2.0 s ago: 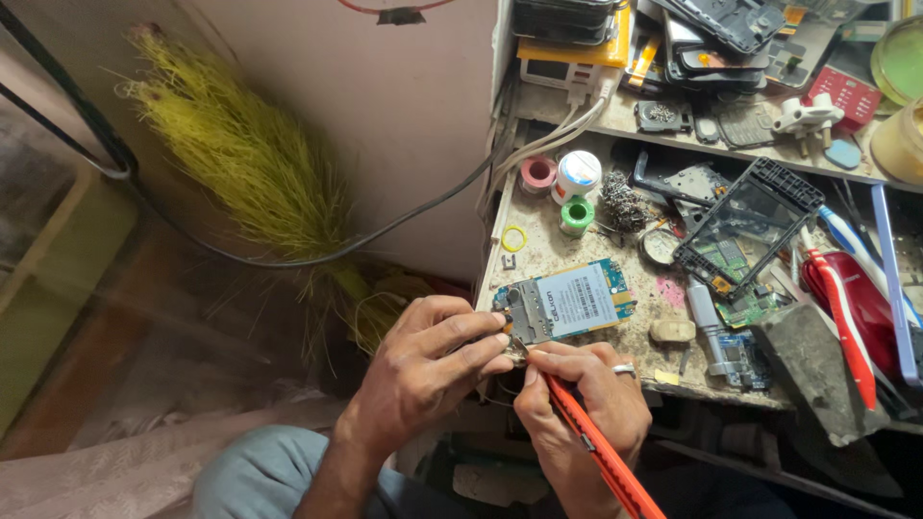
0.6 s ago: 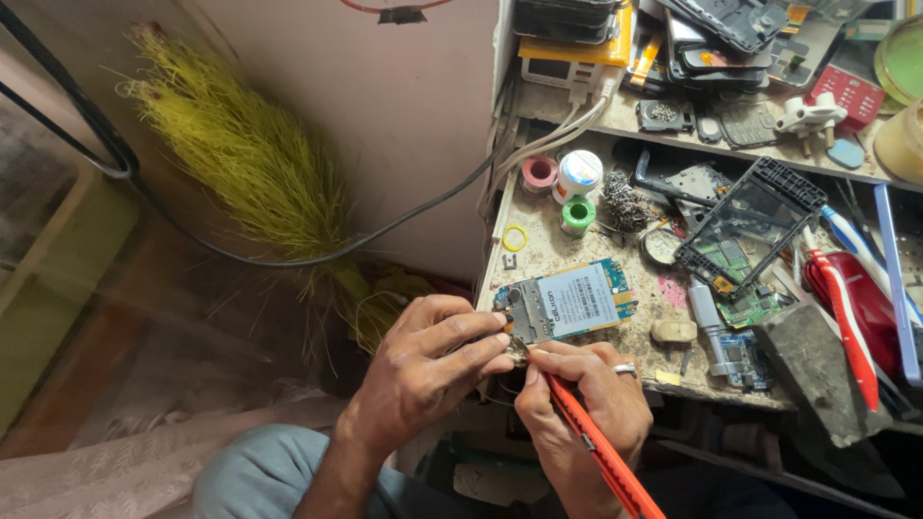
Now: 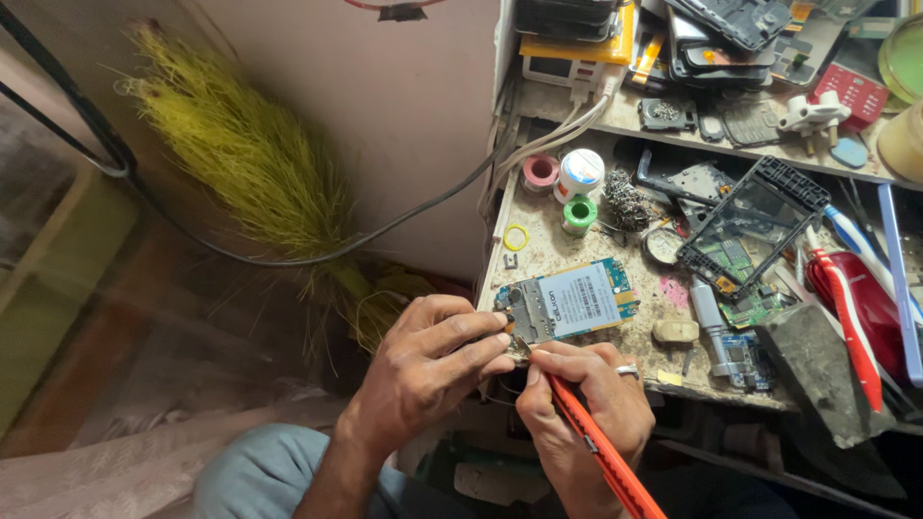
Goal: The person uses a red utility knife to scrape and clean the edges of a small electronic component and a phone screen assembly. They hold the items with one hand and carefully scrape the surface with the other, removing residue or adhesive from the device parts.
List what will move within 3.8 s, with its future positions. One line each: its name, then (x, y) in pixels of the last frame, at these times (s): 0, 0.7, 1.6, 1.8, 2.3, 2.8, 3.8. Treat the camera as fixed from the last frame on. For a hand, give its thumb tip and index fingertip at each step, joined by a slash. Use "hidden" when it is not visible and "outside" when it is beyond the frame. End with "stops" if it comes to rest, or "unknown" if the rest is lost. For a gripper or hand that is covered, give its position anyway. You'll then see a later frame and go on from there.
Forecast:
red utility knife: (601, 447) (600, 446) (589, 433) stops

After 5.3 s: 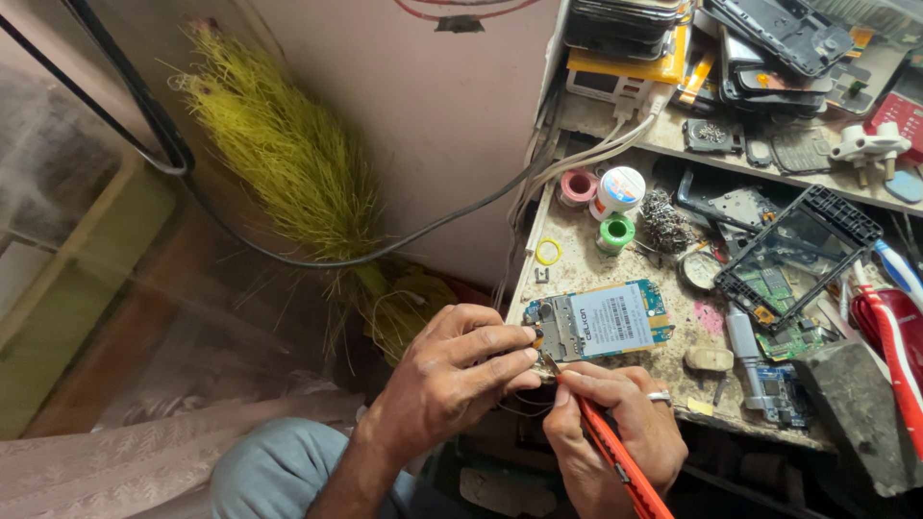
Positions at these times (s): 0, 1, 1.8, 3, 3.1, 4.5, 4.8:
red utility knife: (617, 453) (617, 456) (658, 476) (683, 499) (682, 498) stops
right hand: (562, 380)/(573, 373) (562, 380)/(571, 372) (590, 390)/(608, 387) (624, 412)/(641, 413) stops

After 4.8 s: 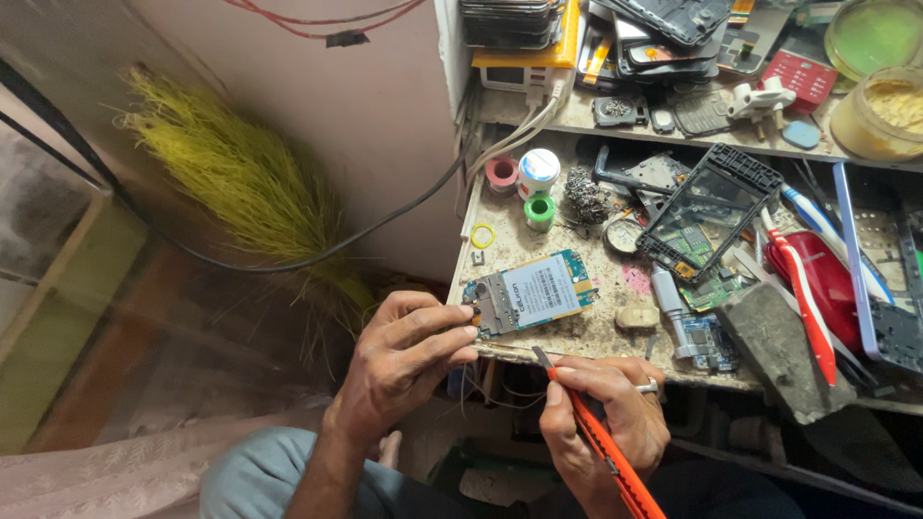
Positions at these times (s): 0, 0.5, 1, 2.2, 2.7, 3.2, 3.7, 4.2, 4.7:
red utility knife: (606, 445) (609, 446) (568, 421) (578, 398) stops
right hand: (553, 377)/(565, 371) (553, 377)/(563, 371) (501, 357)/(507, 348) (500, 355)/(497, 339) stops

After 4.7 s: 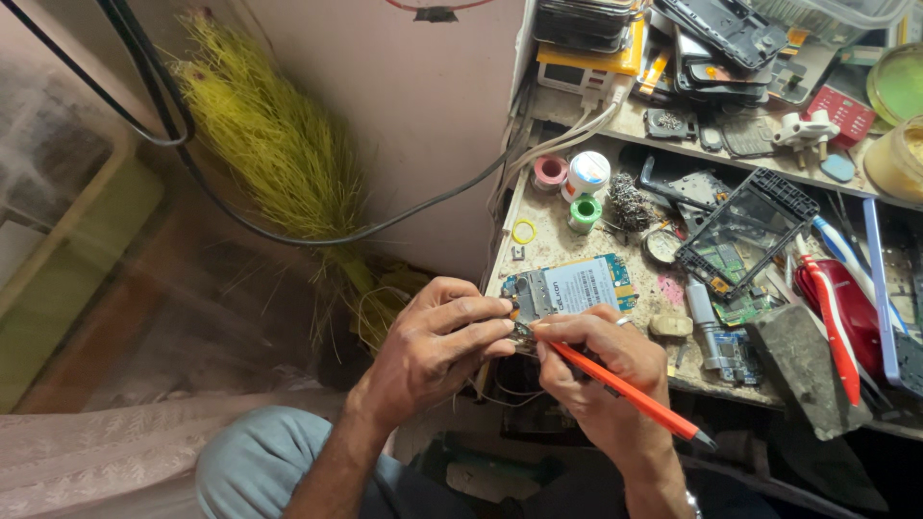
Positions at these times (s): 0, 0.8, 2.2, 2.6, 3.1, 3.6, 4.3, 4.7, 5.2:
red utility knife: (625, 389) (626, 384) (635, 381) (633, 385) (645, 393) (635, 388) stops
right hand: (545, 344)/(546, 331) (544, 344)/(545, 328) (551, 337)/(556, 320) (549, 336)/(559, 320) (557, 336)/(567, 325) (549, 342)/(558, 330) stops

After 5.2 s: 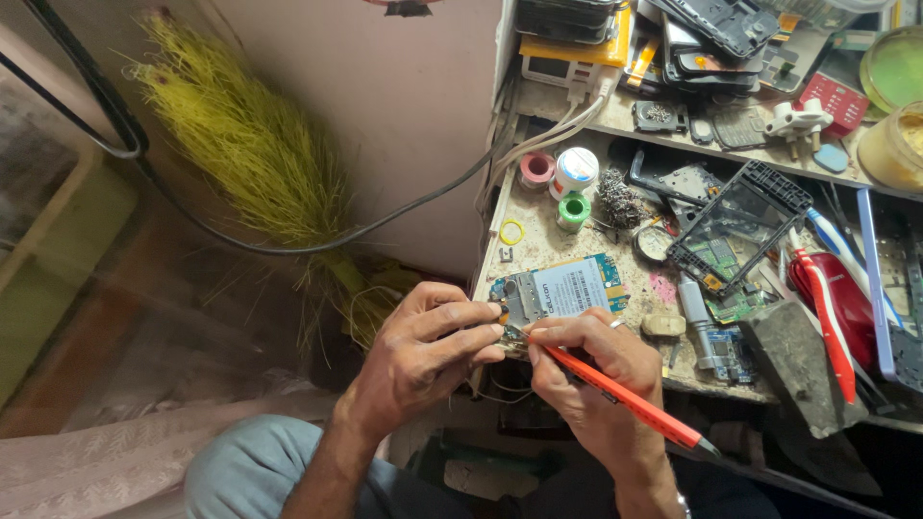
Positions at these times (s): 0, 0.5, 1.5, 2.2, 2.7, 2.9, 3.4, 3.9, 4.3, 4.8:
red utility knife: (622, 395) (620, 395) (622, 397) (651, 396) (628, 397) stops
right hand: (533, 349)/(541, 337) (532, 349)/(540, 337) (533, 355)/(541, 344) (558, 350)/(562, 342) (541, 354)/(546, 342) stops

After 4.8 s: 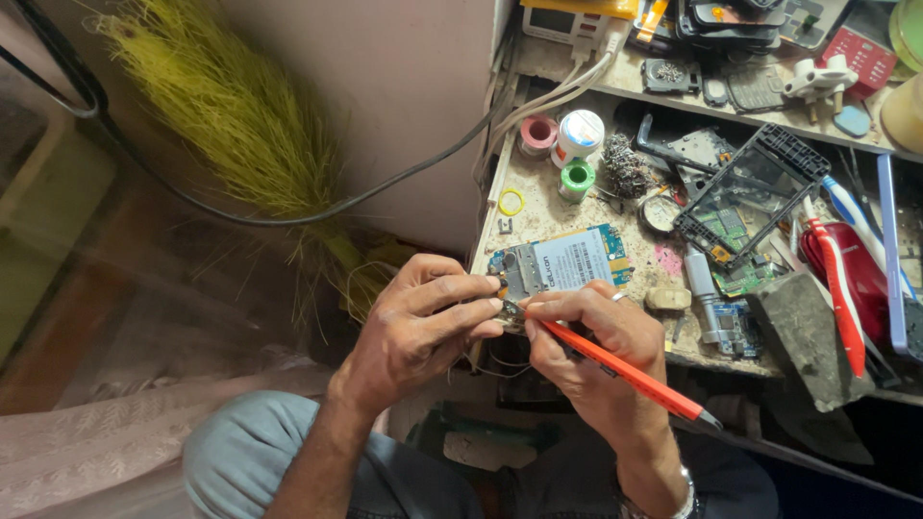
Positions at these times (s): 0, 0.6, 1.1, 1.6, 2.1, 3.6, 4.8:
red utility knife: (625, 369) (628, 370) (630, 366) (638, 366) (663, 440) (609, 391) (612, 388)
right hand: (533, 322)/(541, 310) (532, 325)/(541, 313) (534, 320)/(545, 308) (543, 319)/(551, 307) (596, 362)/(618, 361) (532, 325)/(549, 320) (528, 333)/(545, 325)

